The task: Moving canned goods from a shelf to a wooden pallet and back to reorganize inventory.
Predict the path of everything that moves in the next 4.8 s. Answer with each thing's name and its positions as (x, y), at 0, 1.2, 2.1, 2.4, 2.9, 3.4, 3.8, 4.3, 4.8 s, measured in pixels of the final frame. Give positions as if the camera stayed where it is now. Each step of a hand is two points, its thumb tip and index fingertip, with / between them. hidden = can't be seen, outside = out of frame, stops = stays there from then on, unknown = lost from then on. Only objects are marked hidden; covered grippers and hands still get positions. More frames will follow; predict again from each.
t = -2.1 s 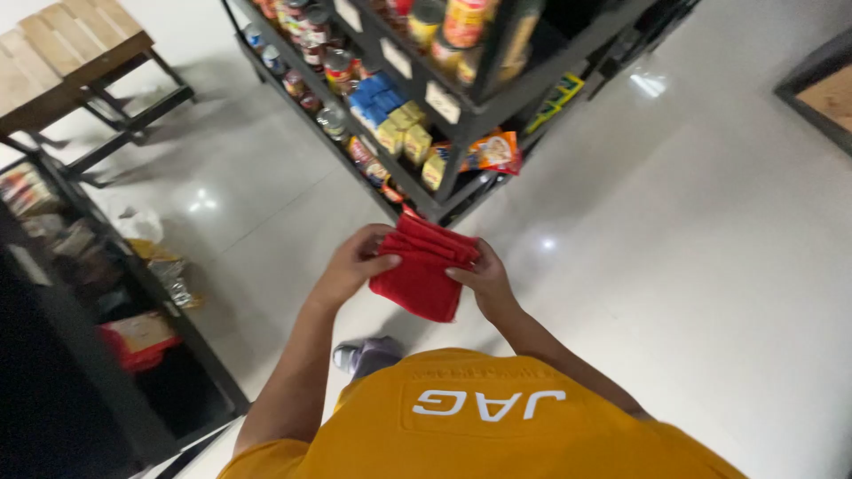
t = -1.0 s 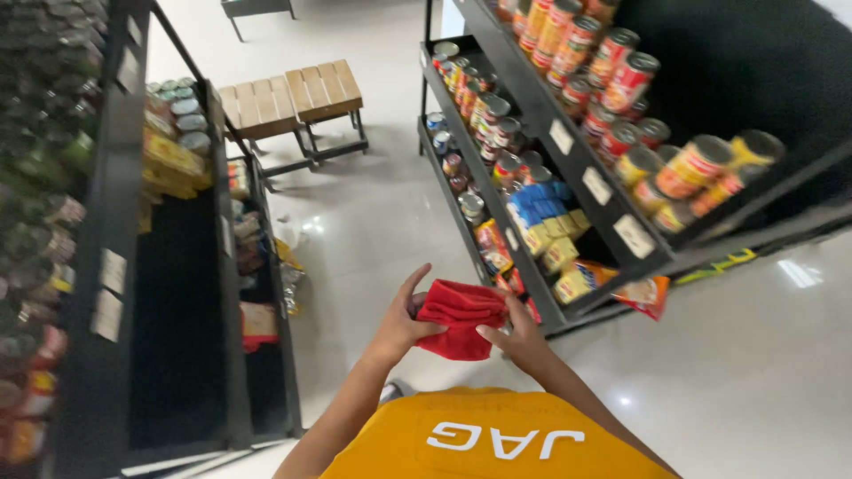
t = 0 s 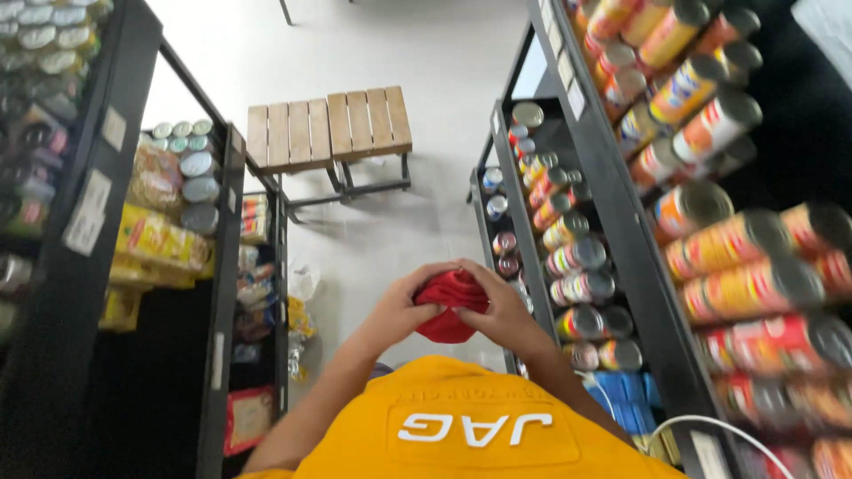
red cloth: (449, 303) (542, 103) (491, 66) (492, 13) (495, 23) (467, 38) (422, 50) (381, 100) (376, 110)
small pink Bingo can: hidden outside outside outside (540, 29) (493, 38) (422, 47) (388, 98) (376, 113)
small orange Argentina can: hidden outside outside outside outside (461, 5) (368, 53) (352, 123) (360, 126)
left hand: (437, 310)/(451, 269) (492, 26)/(503, 15) outside outside outside outside (371, 29)/(364, 28) (353, 104)/(345, 107) (360, 116)/(352, 107)
right hand: (459, 312)/(460, 262) (574, 80)/(560, 90) (529, 53)/(524, 57) (508, 3)/outside (520, 1)/(539, 12) (488, 7)/(479, 26) (414, 30)/(419, 33) (376, 89)/(385, 84) (377, 105)/(375, 91)

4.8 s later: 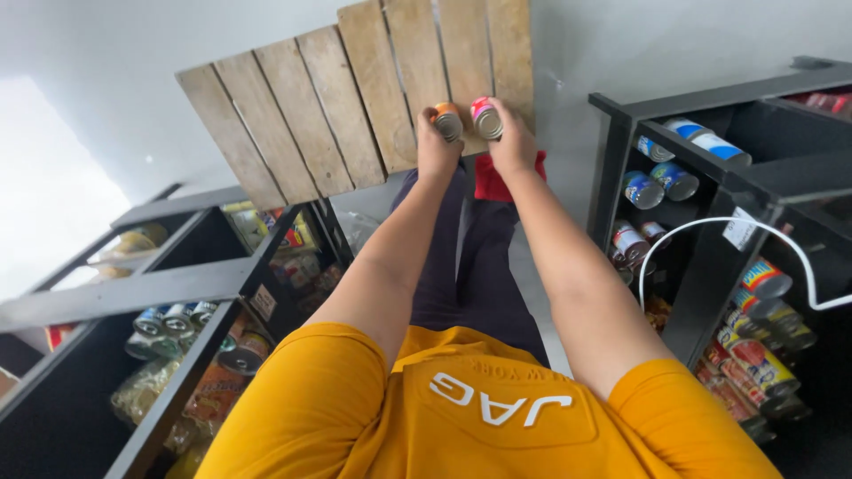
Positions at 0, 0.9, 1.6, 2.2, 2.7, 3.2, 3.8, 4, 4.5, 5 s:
red cloth: (501, 178) (683, 460) outside outside outside (641, 331) (527, 114) (517, 100) (514, 106) (532, 189)
small orange Argentina can: (447, 121) hidden hidden hidden (433, 109) (433, 109) (433, 109) (433, 109) (438, 113) (447, 136)
small pink Bingo can: outside outside outside outside outside (640, 228) (513, 49) (485, 41) (463, 44) (461, 62)
small pink Bingo can: outside outside outside outside outside (466, 199) (472, 80) (478, 82) (465, 89) (465, 89)
left hand: (455, 140)/(433, 109) outside outside outside outside (474, 247)/(472, 208) (467, 96)/(478, 63) (466, 95)/(470, 61) (445, 141)/(434, 96) (467, 136)/(435, 80)
right hand: (496, 131)/(492, 96) (787, 460)/(755, 438) outside outside outside (628, 274)/(672, 232) (502, 73)/(508, 25) (486, 64)/(480, 19) (490, 67)/(479, 26) (547, 119)/(536, 149)

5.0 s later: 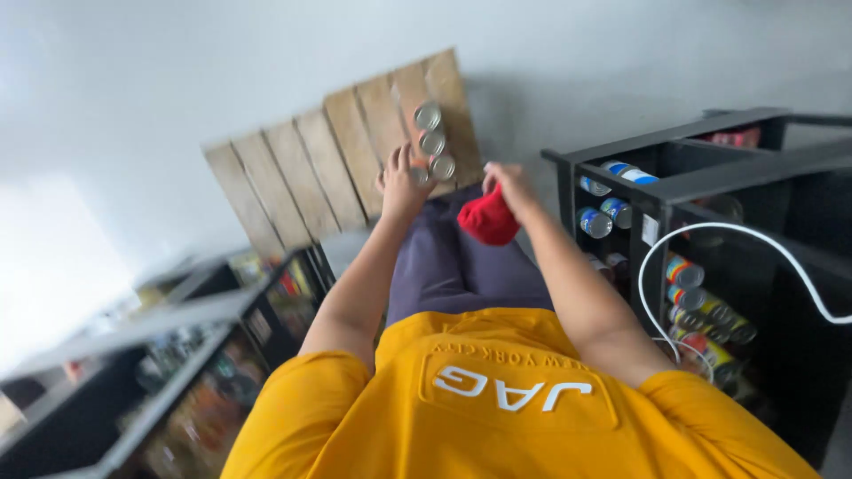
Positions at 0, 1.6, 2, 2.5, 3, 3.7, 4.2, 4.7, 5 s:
red cloth: (489, 218) (648, 436) (500, 311) (487, 277) (524, 287) outside outside outside outside
small orange Argentina can: hidden (599, 343) (389, 232) (396, 162) (409, 172) hidden hidden hidden hidden
left hand: (435, 184)/(406, 144) (583, 358)/(576, 346) (401, 242)/(380, 219) (403, 176)/(393, 153) (414, 176)/(403, 156) (828, 444)/outside outside outside outside
right hand: (491, 164)/(488, 188) (658, 387)/(655, 388) (490, 257)/(493, 268) (491, 227)/(488, 236) (542, 239)/(535, 243) outside outside outside outside

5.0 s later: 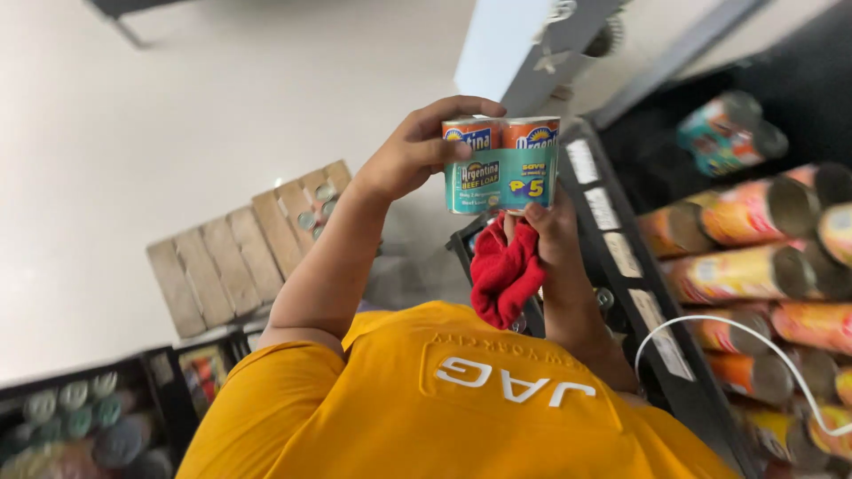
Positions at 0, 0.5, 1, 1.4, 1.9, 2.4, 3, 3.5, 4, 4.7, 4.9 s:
red cloth: (506, 271) (305, 242) (269, 226) (282, 223) (396, 207) (595, 307) (580, 276) (390, 240) (334, 216) (293, 203) (293, 203)
teal twin pack of cans: (501, 165) (229, 198) (271, 234) (282, 232) (291, 229) (291, 229) (291, 229) (291, 229) (291, 229) (291, 229) hidden
teal twin pack of cans: (729, 134) hidden hidden hidden hidden (753, 125) (683, 127) (317, 176) (274, 198) (272, 198) hidden
left hand: (462, 151)/(493, 107) (215, 197)/(222, 180) (277, 230)/(257, 233) (288, 231)/(270, 227) (412, 168)/(421, 201) (723, 138)/(770, 96) (655, 159)/(658, 103) (297, 186)/(292, 173) (270, 210)/(260, 196) (272, 203)/(271, 188) (318, 195)/(324, 188)
right hand: (530, 206)/(516, 181) (267, 193)/(269, 182) (270, 203)/(273, 205) (288, 203)/(291, 209) (437, 161)/(408, 185) (653, 262)/(611, 267) (613, 216)/(603, 190) (367, 177)/(359, 193) (356, 189)/(346, 202) (370, 201)/(358, 210) (401, 192)/(385, 192)

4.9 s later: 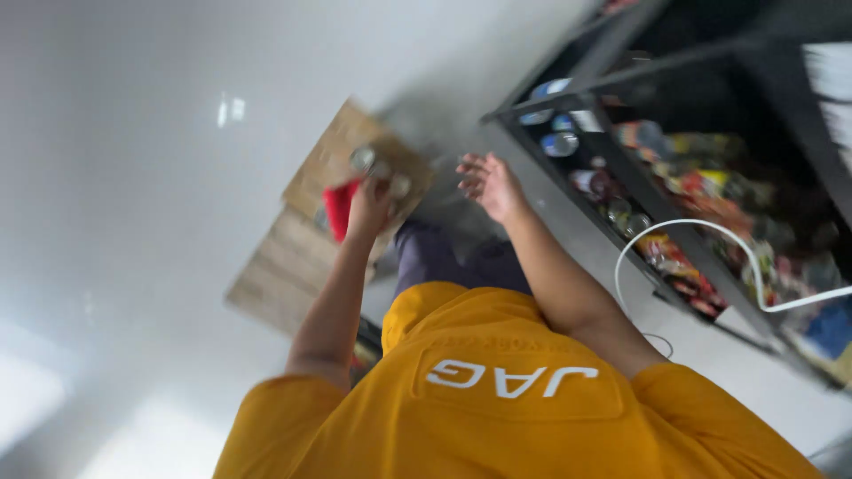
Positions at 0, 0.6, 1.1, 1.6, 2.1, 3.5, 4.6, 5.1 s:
large orange Holiday can: outside outside outside (848, 213) (817, 214) (843, 245) (805, 244) (813, 254)
large orange Holiday can: outside outside outside outside outside outside (834, 226) (849, 237)
left hand: (390, 193)/(388, 180) outside outside outside outside outside outside outside
right hand: (491, 152)/(467, 158) outside outside outside outside outside outside outside

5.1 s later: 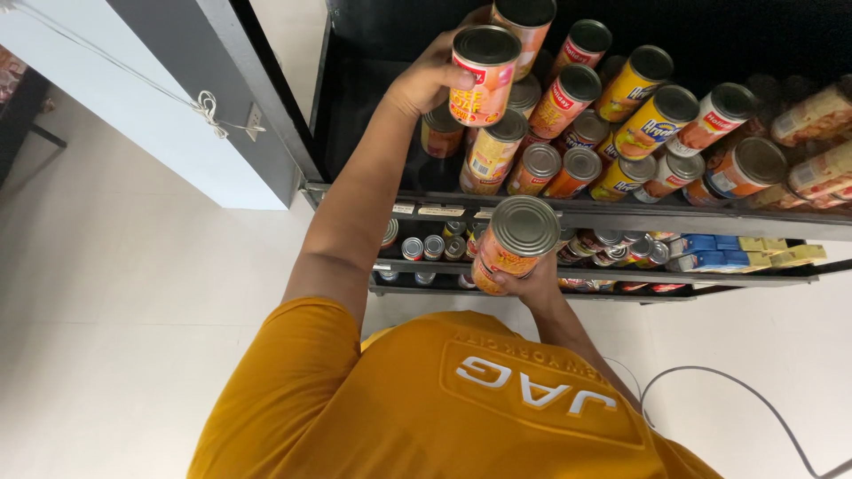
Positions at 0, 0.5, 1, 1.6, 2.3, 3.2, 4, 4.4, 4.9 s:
large orange Holiday can: (497, 269) (495, 269) (434, 359) outside outside outside outside outside outside
large orange Holiday can: (518, 237) (516, 233) (413, 329) outside outside outside outside outside outside
large orange Holiday can: (482, 76) (393, 123) (349, 456) outside outside outside stops
large yellow and peach can: (520, 32) (429, 70) (329, 409) outside outside outside stops
left hand: (464, 85)/(497, 37) (373, 150)/(395, 72) outside/(326, 422) outside outside outside outside outside outside
right hand: (492, 274)/(503, 224) (497, 274)/(493, 220) (442, 372)/(404, 334) outside outside outside outside outside outside

